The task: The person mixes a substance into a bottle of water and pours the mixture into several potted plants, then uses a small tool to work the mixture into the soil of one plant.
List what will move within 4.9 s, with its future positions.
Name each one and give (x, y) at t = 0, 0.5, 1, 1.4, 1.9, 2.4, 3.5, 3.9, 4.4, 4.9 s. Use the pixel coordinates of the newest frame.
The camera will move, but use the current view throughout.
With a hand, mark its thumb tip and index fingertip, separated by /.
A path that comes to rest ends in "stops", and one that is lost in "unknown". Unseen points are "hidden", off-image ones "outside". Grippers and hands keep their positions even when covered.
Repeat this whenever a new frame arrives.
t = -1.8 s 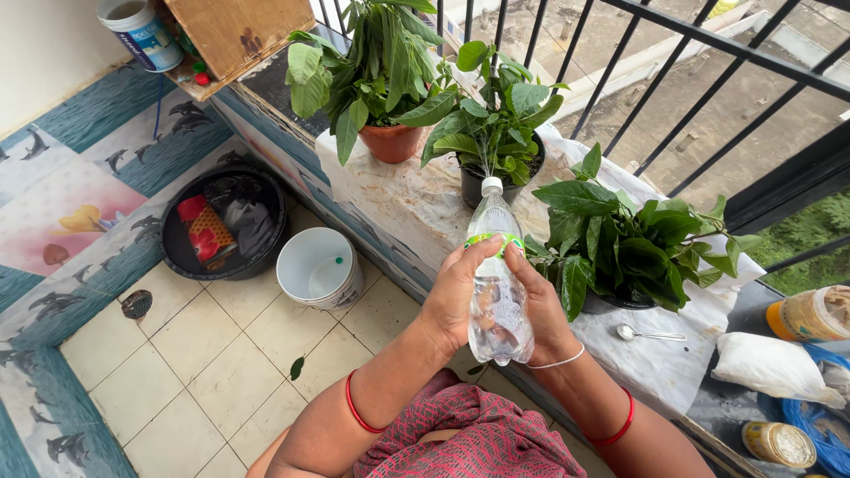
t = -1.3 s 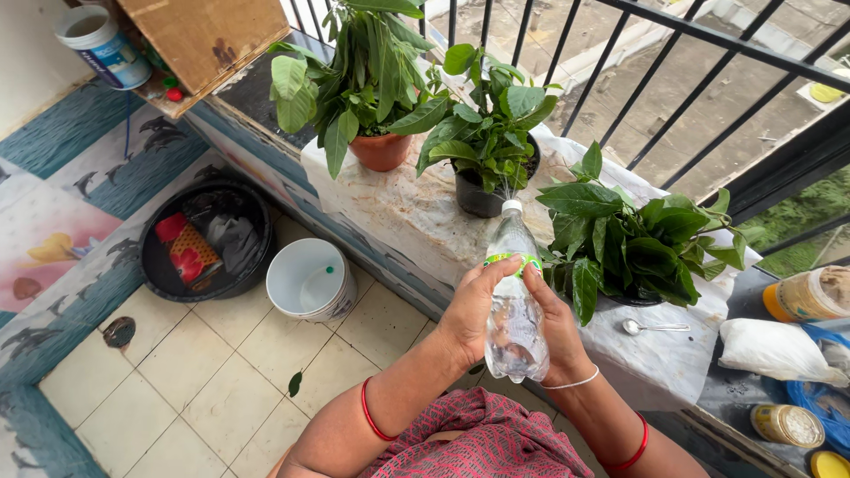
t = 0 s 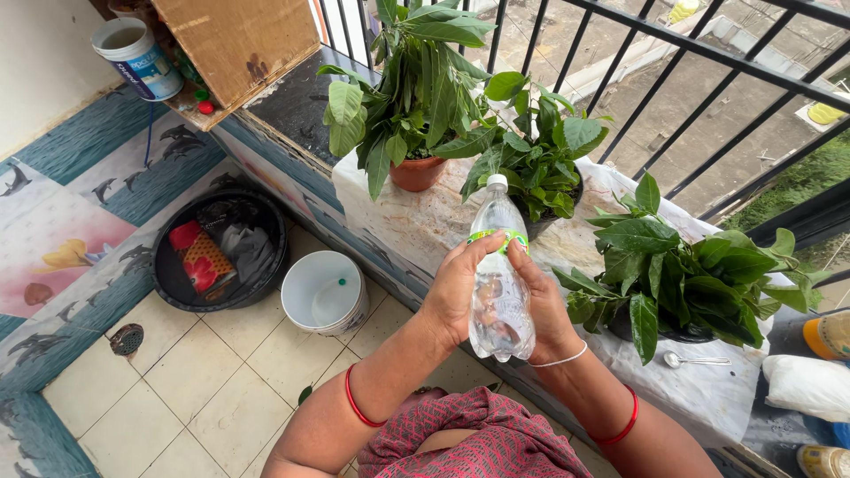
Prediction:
clear plastic bottle with green label: (499, 271) (548, 261) (560, 290) (514, 319) (523, 326) (532, 325) (437, 305) (466, 275) (454, 258) (416, 276)
left hand: (496, 237)/(511, 236) (550, 227)/(557, 226) (570, 256)/(576, 254) (518, 285)/(528, 284) (528, 287)/(537, 289) (541, 292)/(549, 290) (422, 272)/(440, 262) (454, 244)/(466, 232) (441, 226)/(457, 214) (396, 244)/(416, 228)
right hand: (517, 240)/(484, 246) (574, 238)/(539, 234) (586, 269)/(549, 264) (526, 302)/(497, 299) (539, 307)/(509, 304) (551, 307)/(516, 304) (444, 282)/(423, 298) (479, 254)/(450, 260) (467, 237)/(438, 242) (423, 256)/(402, 264)

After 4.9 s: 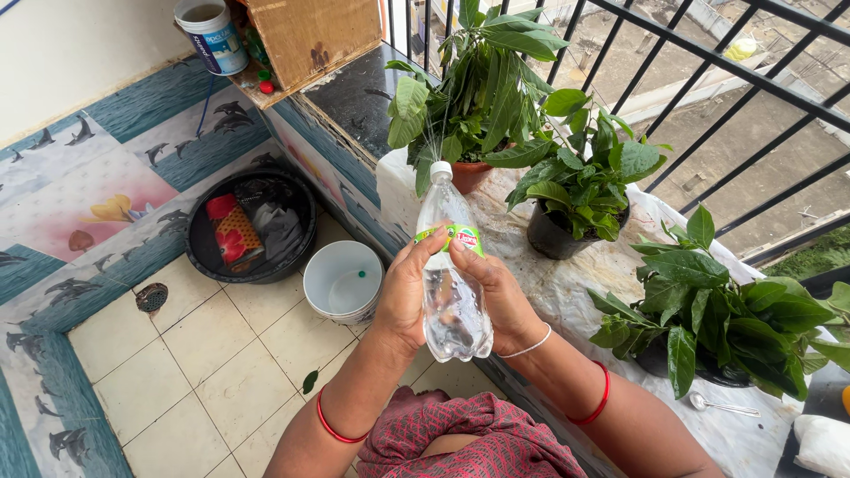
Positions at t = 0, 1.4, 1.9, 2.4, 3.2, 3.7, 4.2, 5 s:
clear plastic bottle with green label: (452, 264) (440, 288) (464, 285) (464, 273) (500, 260) (470, 274) (460, 307) (485, 274)
left hand: (439, 230)/(458, 219) (419, 256)/(437, 248) (452, 255)/(461, 244) (452, 247)/(458, 235) (499, 221)/(508, 217) (460, 241)/(468, 232) (453, 277)/(460, 272) (481, 245)/(489, 235)
right hand: (461, 246)/(438, 252) (456, 279)/(435, 273) (466, 273)/(448, 257) (470, 261)/(450, 244) (510, 235)/(483, 234) (480, 255)/(458, 256) (466, 287)/(446, 282) (500, 258)/(475, 246)

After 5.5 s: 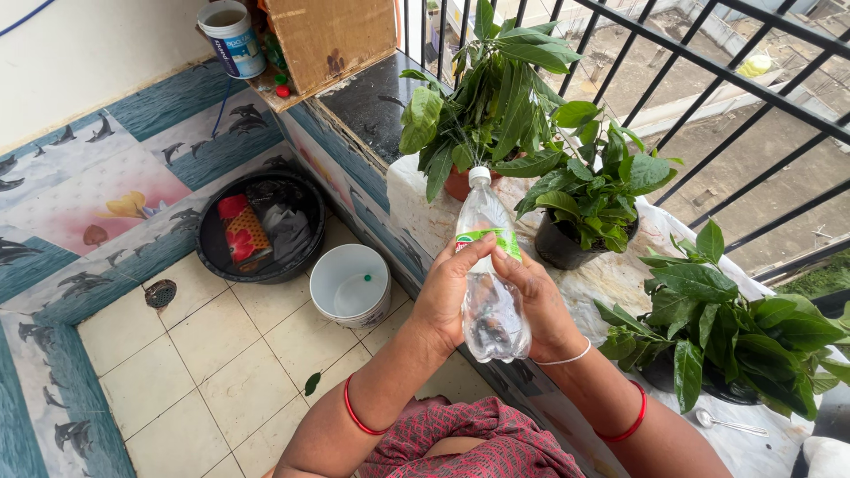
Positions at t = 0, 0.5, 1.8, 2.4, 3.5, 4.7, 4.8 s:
clear plastic bottle with green label: (489, 267) (550, 238) (527, 261) (565, 249) (483, 249) (560, 247) (555, 240)
left hand: (484, 238)/(493, 227) (550, 208)/(555, 198) (521, 228)/(519, 219) (564, 216)/(561, 206) (470, 217)/(480, 203) (564, 214)/(565, 201) (556, 209)/(557, 195)
right hand: (504, 252)/(479, 242) (569, 220)/(534, 217) (542, 241)/(515, 238) (586, 230)/(556, 233) (491, 227)/(467, 218) (582, 231)/(551, 222) (578, 222)/(546, 216)

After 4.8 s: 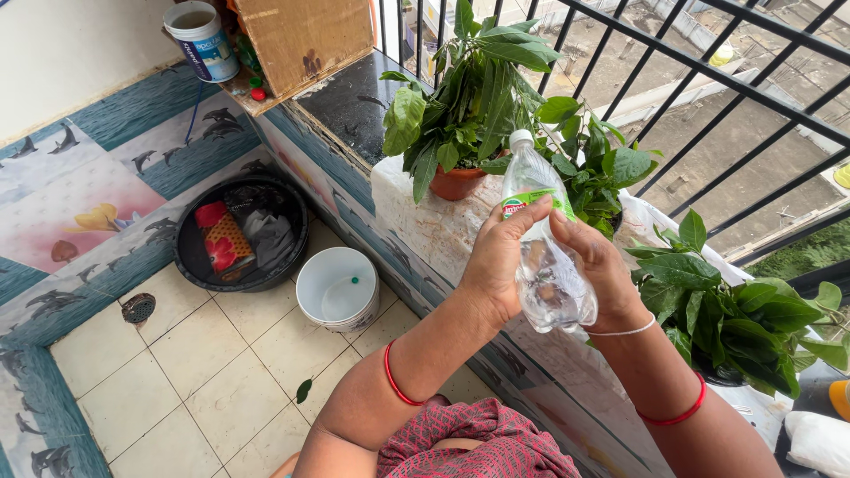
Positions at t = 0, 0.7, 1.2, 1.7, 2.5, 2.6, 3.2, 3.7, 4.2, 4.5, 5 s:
clear plastic bottle with green label: (542, 234) (458, 286) (481, 268) (458, 290) (459, 304) (460, 303) (504, 252) (483, 246) (508, 228) (531, 238) (492, 268)
left hand: (542, 203)/(542, 189) (448, 258)/(457, 252) (475, 244)/(482, 232) (450, 265)/(459, 259) (449, 279)/(453, 270) (450, 280)/(454, 270) (499, 226)/(505, 214) (475, 221)/(483, 208) (503, 201)/(510, 192) (531, 211)/(534, 200) (486, 246)/(496, 235)
right hand: (563, 215)/(532, 210) (463, 266)/(445, 264) (489, 250)/(469, 241) (465, 272)/(446, 269) (462, 286)/(446, 279) (465, 287)/(449, 279) (518, 239)/(496, 230) (490, 230)/(472, 222) (524, 217)/(502, 208) (547, 228)/(525, 222) (501, 255)/(484, 245)

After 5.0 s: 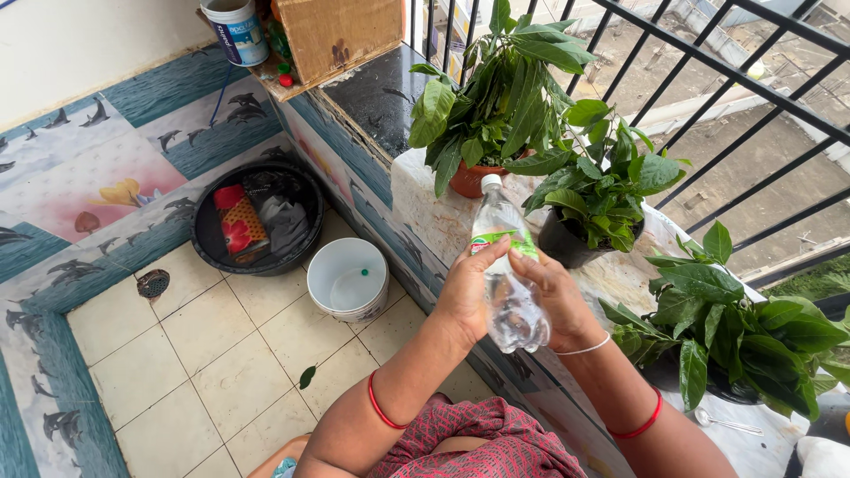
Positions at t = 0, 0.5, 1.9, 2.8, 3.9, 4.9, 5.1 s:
clear plastic bottle with green label: (506, 266) (468, 313) (544, 399) outside outside outside outside
left hand: (502, 242)/(512, 233) (454, 290)/(466, 274) (518, 370)/(534, 357) (616, 465)/(615, 453) outside outside outside
right hand: (516, 252)/(499, 242) (467, 314)/(456, 298) (517, 430)/(529, 375) outside/(626, 461) outside outside outside

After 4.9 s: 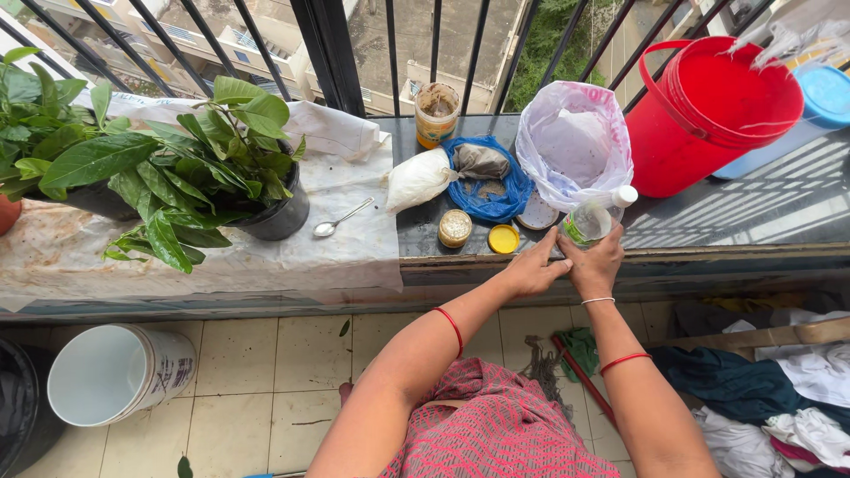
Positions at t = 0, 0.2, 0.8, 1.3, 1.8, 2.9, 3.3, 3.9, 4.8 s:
small metal spoon: (341, 219) (341, 219) (341, 219) (341, 219) (349, 216) (360, 226) (397, 220) (491, 214) (485, 237)
left hand: (570, 263)/(553, 223) (569, 267)/(552, 232) (502, 302)/(477, 255) (375, 264)/(362, 248) (321, 253)/(309, 243) (347, 240)/(341, 224) (385, 235)/(377, 214) (446, 237)/(442, 214) (445, 240)/(441, 216)
right hand: (558, 236)/(602, 217) (558, 233)/(605, 211) (488, 264)/(492, 259) (372, 253)/(377, 246) (329, 252)/(317, 224) (369, 222)/(375, 209) (409, 228)/(414, 215) (506, 222)/(514, 214) (498, 238)/(500, 230)

